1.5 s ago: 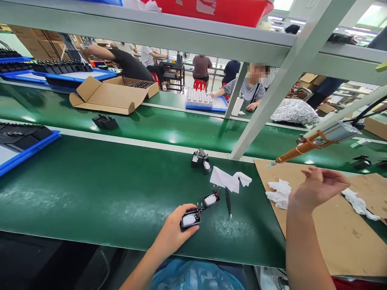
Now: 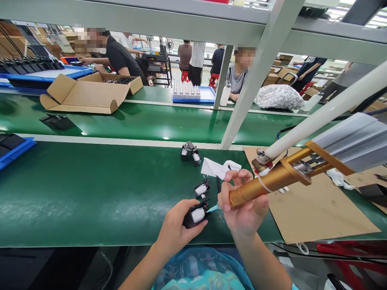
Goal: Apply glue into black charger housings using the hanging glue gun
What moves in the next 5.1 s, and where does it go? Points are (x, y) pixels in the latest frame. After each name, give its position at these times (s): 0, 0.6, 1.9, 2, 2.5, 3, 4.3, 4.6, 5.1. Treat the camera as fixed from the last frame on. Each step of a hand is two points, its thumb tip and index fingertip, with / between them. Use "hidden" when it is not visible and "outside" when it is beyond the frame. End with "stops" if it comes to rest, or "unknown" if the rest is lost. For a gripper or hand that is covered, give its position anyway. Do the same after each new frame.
gold hanging glue gun: (290, 170) (290, 174) (285, 172) (288, 173) (321, 171) (332, 169) (312, 171) (314, 165) (319, 166)
black charger housing: (197, 215) (196, 215) (191, 216) (191, 216) (196, 210) (203, 212) (192, 212) (164, 183) (151, 177)
left hand: (202, 220)/(199, 205) (202, 219)/(200, 204) (196, 225)/(196, 207) (199, 224)/(198, 201) (193, 210)/(201, 205) (196, 215)/(206, 198) (185, 193)/(194, 194) (172, 181)/(170, 173) (186, 161)/(182, 141)
right hand: (267, 195)/(241, 178) (269, 193)/(241, 173) (277, 194)/(249, 175) (277, 192)/(251, 175) (279, 193)/(257, 176) (281, 192)/(261, 177) (282, 191)/(266, 175) stops

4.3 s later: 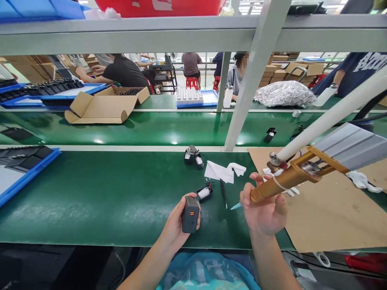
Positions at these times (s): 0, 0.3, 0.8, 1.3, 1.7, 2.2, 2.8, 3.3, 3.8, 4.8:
gold hanging glue gun: (296, 173) (298, 168) (298, 169) (298, 171) (292, 173) (277, 171) (279, 175) (274, 174) (273, 174) (282, 172)
black charger housing: (190, 215) (168, 186) (156, 181) stops
black charger housing: (189, 157) (189, 157) (188, 156) (183, 200) (189, 209) (192, 215) (198, 221) (202, 215) (206, 217) (194, 210)
left hand: (186, 196)/(196, 197) (175, 185)/(174, 177) (189, 165)/(185, 145) (182, 208)/(188, 183) (187, 208)/(188, 192) (196, 219)/(194, 205) (202, 224)/(202, 210) (206, 220)/(204, 206) (212, 219)/(210, 205) (193, 206)/(196, 199)
right hand: (282, 194)/(266, 178) (282, 191)/(264, 176) (282, 192)/(264, 178) (280, 194)/(263, 179) (275, 195)/(259, 180) (256, 195)/(236, 173) (256, 197)/(237, 187) (253, 196)/(235, 174) (252, 199)/(231, 182) (268, 191)/(248, 173)

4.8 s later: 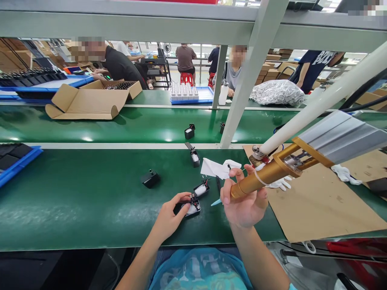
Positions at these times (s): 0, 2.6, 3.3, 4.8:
gold hanging glue gun: (279, 168) (280, 114) stops
black charger housing: (190, 208) (188, 210) (183, 209) (190, 213)
black charger housing: (223, 128) (156, 143) hidden (205, 155)
left hand: (189, 203)/(193, 196) (190, 216)/(191, 200) (184, 213)/(185, 195) (191, 217)/(192, 198)
right hand: (265, 187)/(245, 170) (163, 145)/(151, 144) (211, 163)/(194, 159) (204, 206)/(197, 198)

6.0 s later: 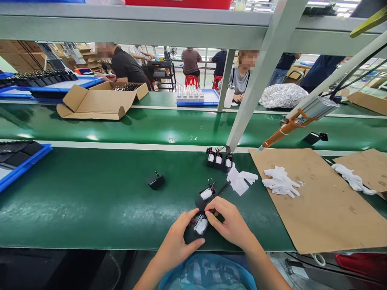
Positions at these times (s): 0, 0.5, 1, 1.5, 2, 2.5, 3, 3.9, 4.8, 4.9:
black charger housing: (200, 226) (204, 224) (204, 226) (205, 225) (205, 224) (209, 233) (214, 236) (213, 210) (214, 215) (214, 216)
left hand: (200, 236)/(200, 208) (212, 230)/(209, 210) (209, 231)/(209, 208) (206, 228)/(209, 208) (207, 226)/(209, 208) (212, 243)/(211, 218) (218, 248)/(216, 218) (210, 222)/(208, 214) (207, 207)/(209, 210) (206, 208)/(208, 210)
right hand: (209, 213)/(205, 213) (212, 219)/(211, 212) (212, 222)/(210, 221) (211, 218)/(207, 216) (210, 220)/(207, 218) (204, 238)/(200, 212) (207, 236)/(202, 216) (217, 211)/(212, 203) (224, 213)/(217, 198) (224, 216)/(217, 199)

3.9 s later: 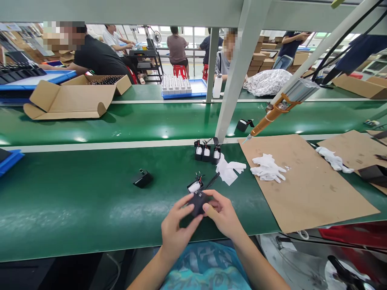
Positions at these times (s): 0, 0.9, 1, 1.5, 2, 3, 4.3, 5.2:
gold hanging glue gun: (277, 110) (277, 110) (277, 110) (277, 110) (277, 110) (277, 110) (280, 115) (241, 172)
black charger housing: (199, 204) (200, 209) (200, 210) (190, 215) (144, 184) hidden (146, 183) (146, 183)
black charger housing: (243, 126) (243, 126) (243, 126) (243, 126) (243, 126) (133, 176) (190, 225) (180, 216)
left hand: (197, 216)/(193, 208) (192, 201)/(196, 203) (191, 202)/(195, 204) (182, 217)/(176, 211) (147, 184)/(145, 185) (161, 193)/(152, 180) (198, 227)/(202, 212) (196, 212)/(191, 200)
right hand: (202, 204)/(199, 197) (209, 206)/(203, 191) (208, 209)/(203, 193) (208, 217)/(199, 205) (223, 172)/(218, 164) (180, 178)/(171, 170) (254, 132)/(263, 118) (243, 185)/(224, 164)

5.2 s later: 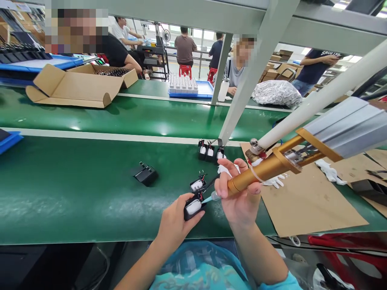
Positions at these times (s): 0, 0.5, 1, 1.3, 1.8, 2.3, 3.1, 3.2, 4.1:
gold hanging glue gun: (279, 162) (279, 161) (274, 162) (270, 161) (272, 163) (283, 163) (296, 159) stops
black charger housing: (193, 207) (192, 207) (194, 205) (199, 205) (199, 205) (189, 214) (199, 208) stops
left hand: (199, 209)/(194, 197) (198, 210)/(194, 196) (197, 208)/(196, 195) (204, 208)/(201, 194) (205, 209)/(200, 194) (196, 226)/(196, 198) (194, 215)/(204, 194) (195, 214)/(204, 196) (200, 213)/(203, 202)
right hand: (256, 183)/(235, 163) (258, 182)/(238, 172) (261, 183)/(237, 163) (258, 184)/(235, 162) (271, 187)/(236, 162) (282, 182)/(249, 163) (285, 181)/(258, 165) (284, 180)/(259, 165) (288, 180)/(266, 164)

